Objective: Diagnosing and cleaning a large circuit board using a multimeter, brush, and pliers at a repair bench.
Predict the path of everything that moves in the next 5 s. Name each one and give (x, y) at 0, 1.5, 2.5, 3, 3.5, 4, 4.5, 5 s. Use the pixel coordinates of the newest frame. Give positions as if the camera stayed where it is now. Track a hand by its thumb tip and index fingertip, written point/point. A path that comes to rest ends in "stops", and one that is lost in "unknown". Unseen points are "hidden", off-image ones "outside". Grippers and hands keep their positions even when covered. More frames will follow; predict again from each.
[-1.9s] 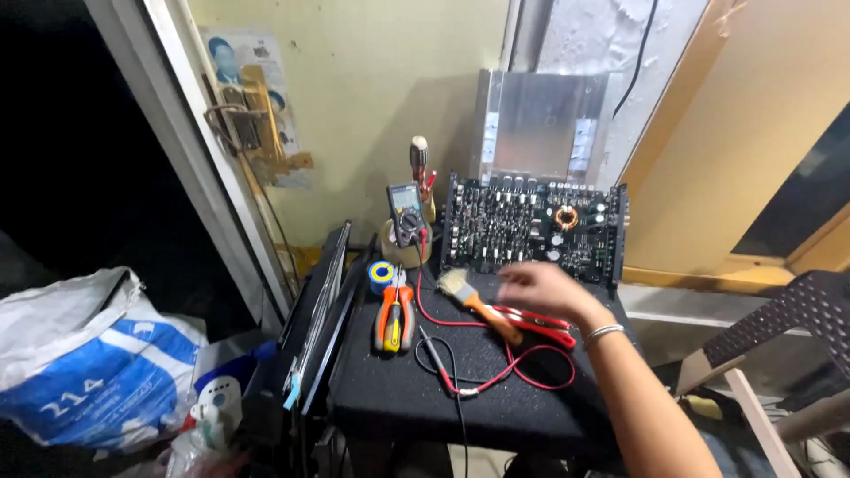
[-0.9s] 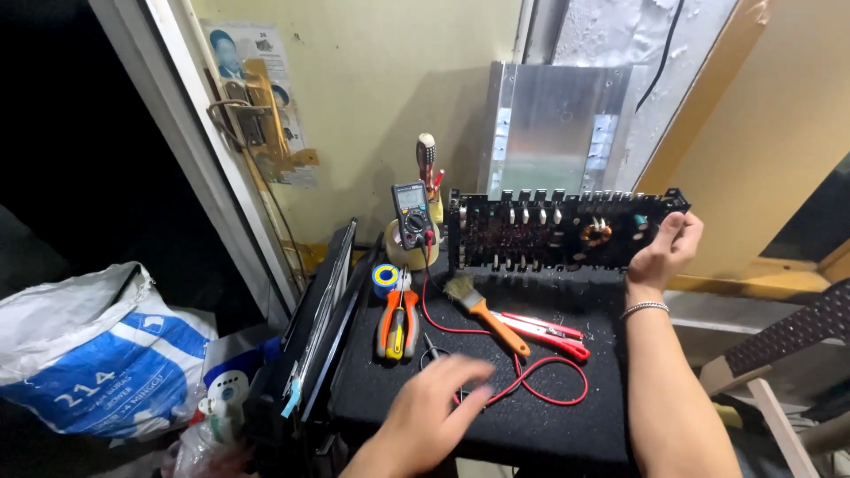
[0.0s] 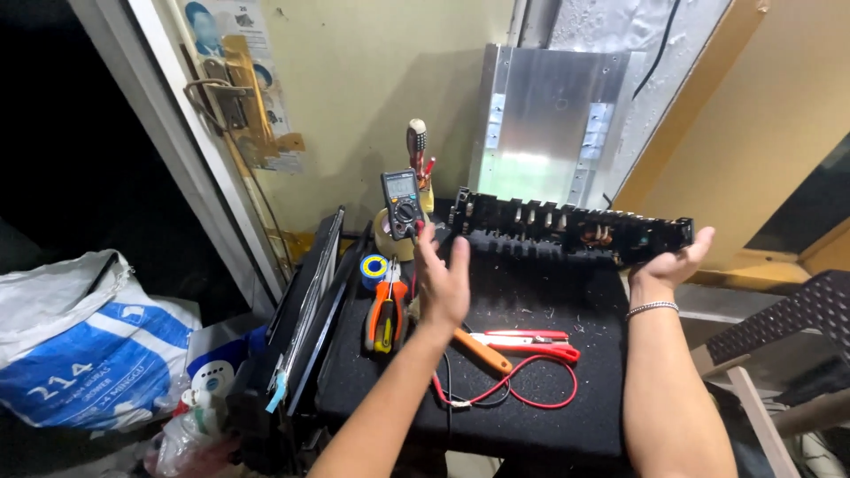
large circuit board: (571, 230) (539, 268) stops
red utility knife: (531, 344) (531, 354) (505, 357) (506, 325) (488, 256) (527, 208) (506, 227) (506, 226)
left hand: (461, 244)/(436, 228) (514, 370)/(505, 340) (429, 434)/(419, 414) unknown
right hand: (711, 232)/(688, 231) (633, 276)/(639, 255) (520, 355)/(525, 351) (526, 343)/(530, 327) (478, 290)/(480, 276) (512, 221)/(502, 233) (481, 249)/(480, 244) (477, 252)/(477, 250)

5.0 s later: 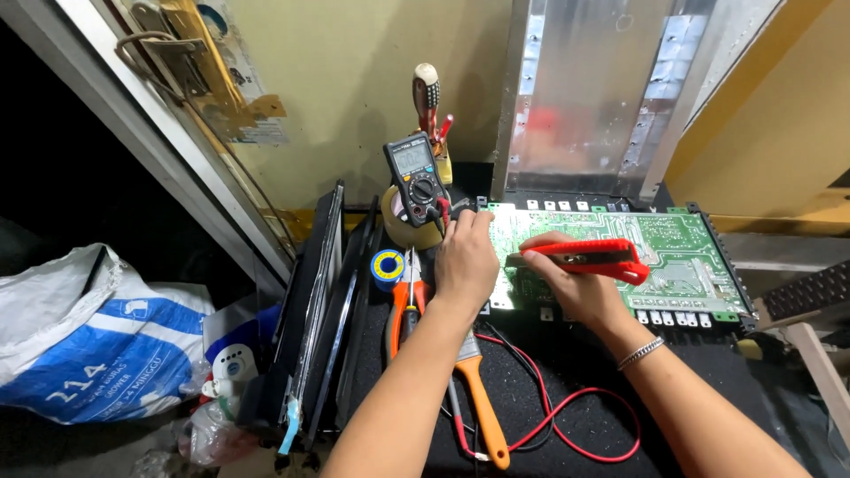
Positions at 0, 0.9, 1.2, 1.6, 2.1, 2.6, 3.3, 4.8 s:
red utility knife: (586, 256) (603, 250) (597, 253) (600, 244) (623, 238) (620, 237) (624, 234) (631, 234)
right hand: (518, 254)/(515, 249) (538, 243)/(534, 241) (542, 240)/(536, 232) (536, 241)/(536, 236) (563, 230)/(560, 226) (568, 235)/(563, 232) (565, 238)/(558, 238) (576, 238)/(573, 238)

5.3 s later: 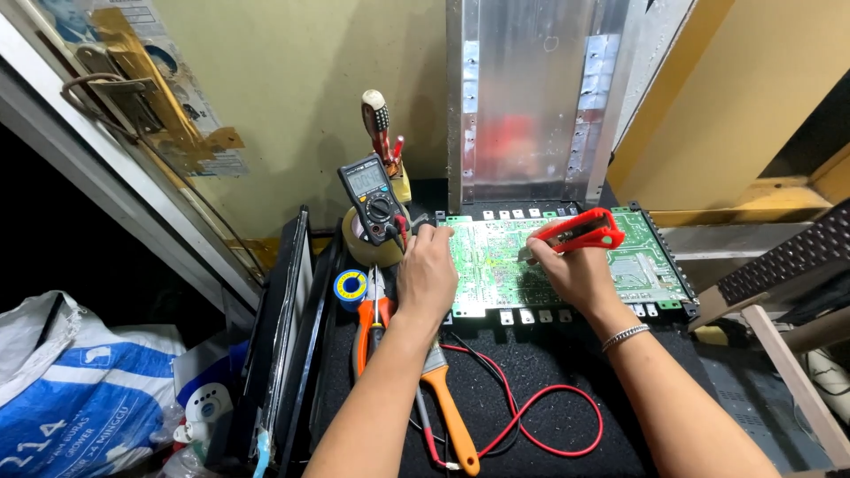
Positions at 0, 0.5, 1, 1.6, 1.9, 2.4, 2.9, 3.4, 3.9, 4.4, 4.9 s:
red utility knife: (576, 232) (579, 233) (604, 224) (611, 214) (621, 214) (618, 212) (620, 211) (626, 210) (620, 209) (623, 206) (651, 212)
right hand: (528, 241)/(527, 242) (532, 239)/(529, 241) (553, 228)/(552, 233) (564, 231)/(569, 241) (566, 224)/(568, 238) (568, 229)/(572, 248) (573, 227)/(581, 249) (580, 231)/(584, 248) (577, 231)/(580, 247) (583, 230)/(591, 248) (598, 210)/(600, 222)

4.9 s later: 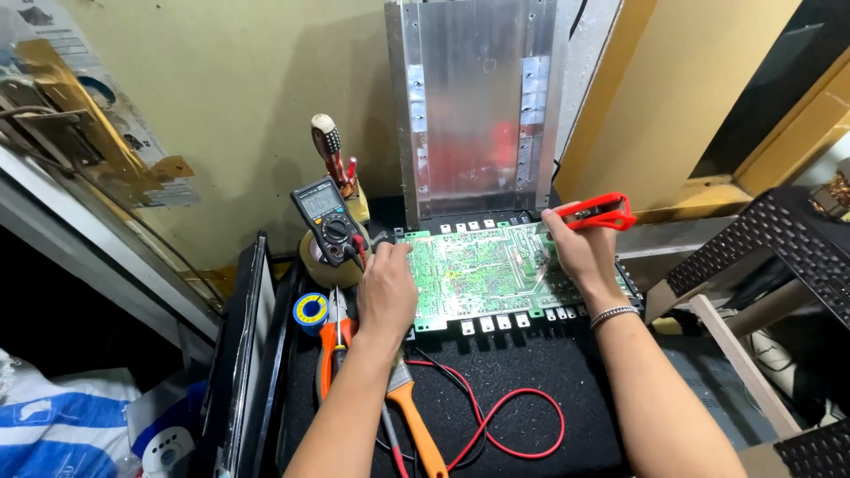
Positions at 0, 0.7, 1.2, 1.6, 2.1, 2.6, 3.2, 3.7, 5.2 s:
red utility knife: (591, 215) (564, 232) (520, 363) stops
orange-handled paintbrush: (405, 401) (405, 401) (405, 401) (405, 401) (414, 387) (450, 382) stops
red multimeter probe: (392, 438) (392, 438) (392, 438) (392, 438) (438, 403) (569, 267) (376, 477) (578, 240) (473, 256)
black and grey multimeter probe: hidden hidden hidden hidden hidden outside outside (279, 411) (422, 258)
left hand: (399, 261)/(411, 250) (404, 257)/(412, 245) (315, 405)/(317, 383) outside outside outside outside (268, 404)/(303, 379) (435, 256)/(433, 247)
right hand: (545, 216)/(548, 227) (539, 220)/(534, 209) (538, 390)/(550, 366) (427, 470)/(425, 450) (426, 408)/(405, 398) (569, 264)/(561, 272) outside (584, 219)/(576, 231) (473, 252)/(459, 241)

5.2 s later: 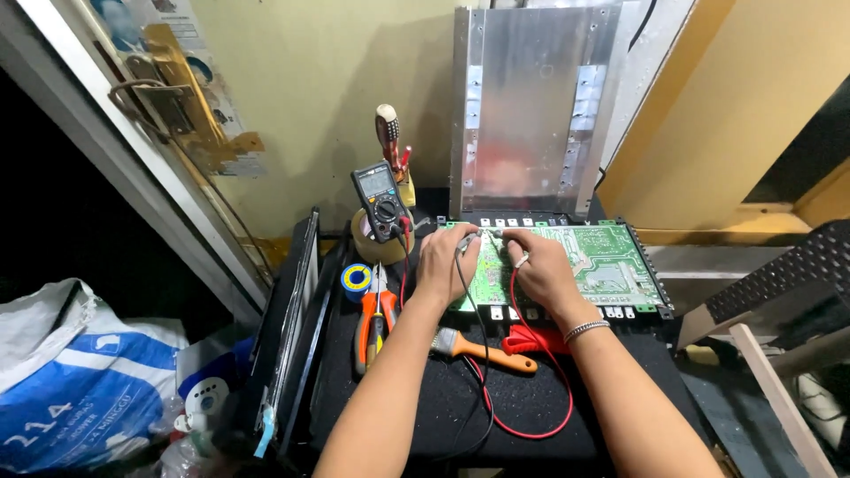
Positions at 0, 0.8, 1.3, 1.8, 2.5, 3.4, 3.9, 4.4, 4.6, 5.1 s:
red multimeter probe: (513, 247) (501, 258) (502, 258) (500, 262) (509, 254) stops
right hand: (514, 242)/(502, 231) (502, 254)/(500, 247) (504, 255)/(503, 250) (495, 262)/(492, 250) (504, 251)/(500, 240) (503, 256)/(501, 244) stops

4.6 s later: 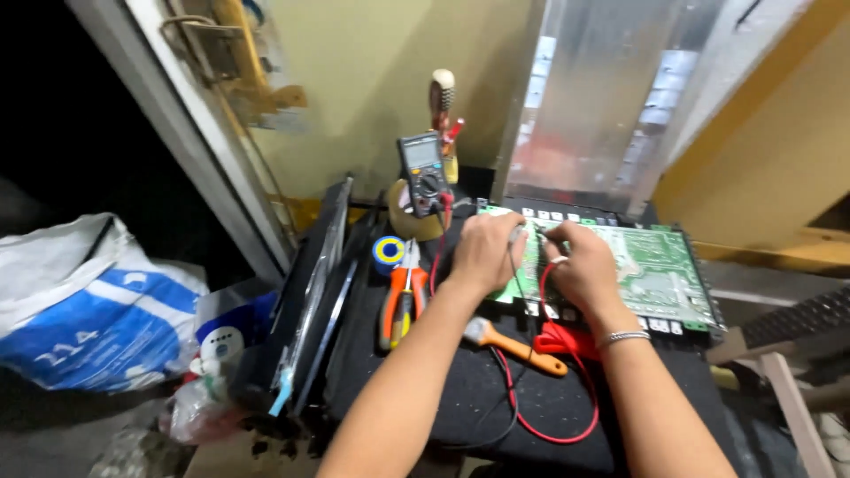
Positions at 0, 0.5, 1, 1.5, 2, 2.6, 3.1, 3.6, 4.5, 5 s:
red multimeter probe: (550, 247) (551, 246) (551, 245) (551, 246) (550, 245) (572, 241) (564, 243) (565, 245) hidden hidden
right hand: (547, 244)/(547, 232) (546, 243)/(546, 234) (546, 242)/(546, 233) (547, 242)/(548, 233) (548, 241)/(548, 233) (569, 234)/(566, 226) (561, 238)/(559, 231) (562, 239)/(557, 231) unknown

